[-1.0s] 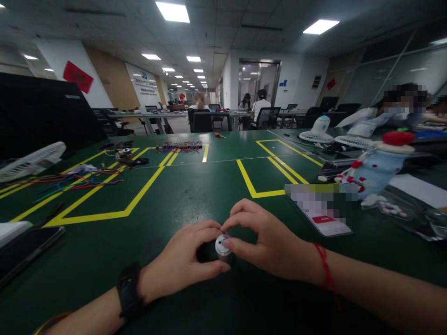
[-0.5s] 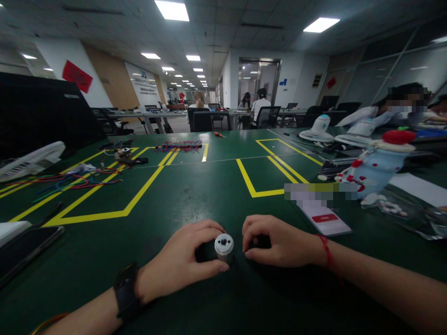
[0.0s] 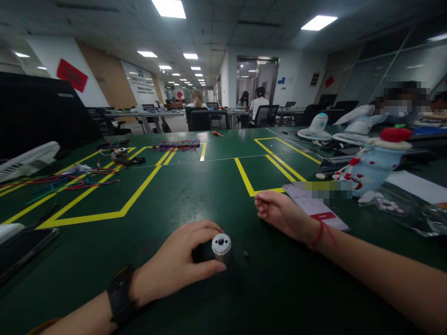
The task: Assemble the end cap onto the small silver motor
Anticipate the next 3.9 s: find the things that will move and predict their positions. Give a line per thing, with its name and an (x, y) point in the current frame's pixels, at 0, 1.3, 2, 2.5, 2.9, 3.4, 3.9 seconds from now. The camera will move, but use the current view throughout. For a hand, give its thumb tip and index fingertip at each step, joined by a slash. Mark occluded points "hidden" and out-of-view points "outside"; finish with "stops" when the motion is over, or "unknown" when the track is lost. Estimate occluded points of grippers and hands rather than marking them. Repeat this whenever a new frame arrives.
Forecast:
small metal ring end cap: (246, 254) (246, 254) (224, 222) (236, 238) (246, 251) (239, 241) (219, 241)
right hand: (259, 195)/(255, 201) (254, 196)/(252, 206) (228, 225)/(225, 224) (248, 258)/(240, 250) (254, 207)/(254, 210) (243, 247)/(240, 242) (226, 241)/(219, 237)

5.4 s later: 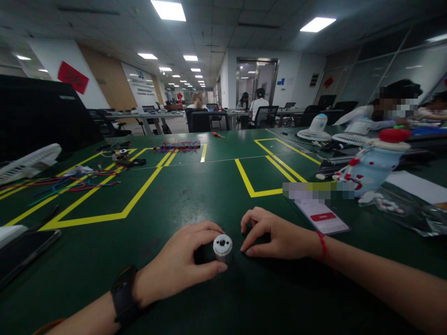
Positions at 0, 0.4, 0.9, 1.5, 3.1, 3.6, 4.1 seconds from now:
small metal ring end cap: (244, 251) (247, 250) (238, 240) (222, 242) (222, 242) (239, 234) (221, 240)
right hand: (251, 258)/(243, 255) (260, 195)/(251, 199) (241, 247)/(237, 240) (248, 201)/(246, 209) (253, 249)/(245, 241) (244, 243)/(240, 237) (226, 245)/(221, 239)

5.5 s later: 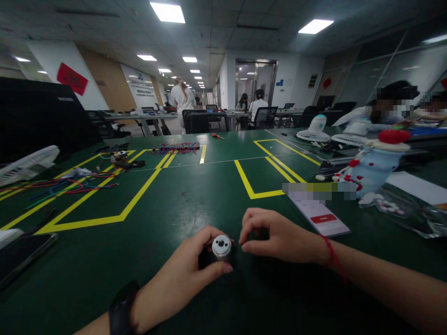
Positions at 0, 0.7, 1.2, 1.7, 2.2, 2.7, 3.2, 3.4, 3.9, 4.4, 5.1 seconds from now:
small metal ring end cap: (241, 246) (247, 254) (230, 232) (223, 241) (223, 241) (223, 228) (244, 256) (247, 255) (246, 255) (223, 242) (223, 243)
left hand: (230, 263)/(231, 247) (228, 263)/(232, 242) (228, 263)/(232, 246) (228, 265)/(234, 244) (228, 264)/(233, 238) stops
right hand: (243, 250)/(241, 246) (261, 196)/(258, 203) (233, 237)/(231, 235) (235, 224)/(228, 223) (252, 203)/(251, 211) (228, 233)/(225, 230) (251, 263)/(242, 256) (254, 221)/(244, 215) (251, 259)/(246, 250) (227, 246)/(222, 241) (237, 224)/(230, 224)

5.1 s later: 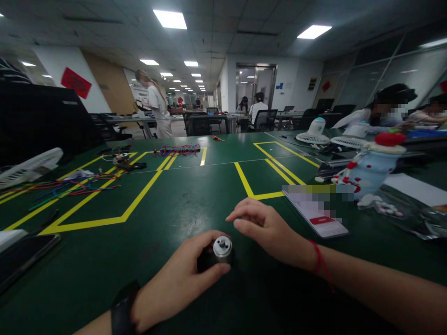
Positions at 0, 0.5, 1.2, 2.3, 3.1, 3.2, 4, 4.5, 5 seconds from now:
small metal ring end cap: (223, 243) (223, 243) (240, 241) (244, 254) (223, 243) (223, 243) (227, 224) (242, 253) (245, 257)
right hand: (236, 224)/(230, 225) (248, 209)/(244, 216) (242, 243)/(239, 241) (249, 256)/(245, 249) (248, 208)/(248, 216) (249, 208)/(248, 216) (231, 234)/(228, 231) (249, 257)/(241, 250) (252, 212)/(249, 216)

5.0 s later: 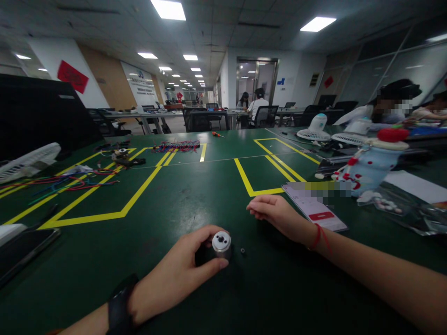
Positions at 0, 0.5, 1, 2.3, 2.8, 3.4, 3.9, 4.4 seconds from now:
small metal ring end cap: (243, 251) (227, 233) (221, 238) (227, 218) (242, 249) (244, 250) (222, 238) (220, 239)
right hand: (251, 207)/(248, 211) (230, 236)/(229, 236) (230, 222)/(228, 225) (230, 227)/(226, 224) (249, 253)/(240, 248) (249, 217)/(246, 216) (228, 239)/(224, 235) (226, 239)/(217, 235)

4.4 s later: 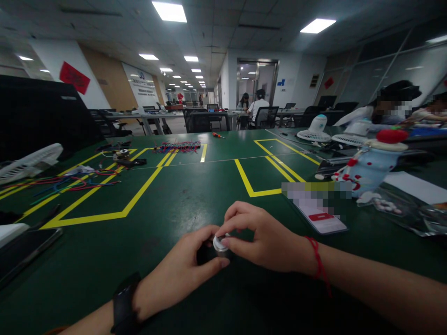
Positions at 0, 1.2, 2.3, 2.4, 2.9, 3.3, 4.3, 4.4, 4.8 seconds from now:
small metal ring end cap: (221, 238) (222, 236) (243, 252) (243, 252) (241, 253) (222, 235) stops
right hand: (226, 239)/(217, 235) (229, 234)/(225, 230) (251, 217)/(243, 211) (255, 201)/(250, 201) (246, 259)/(241, 248) (223, 240)/(220, 232) (247, 204)/(245, 211) (242, 215)/(240, 221) (223, 244)/(218, 237)

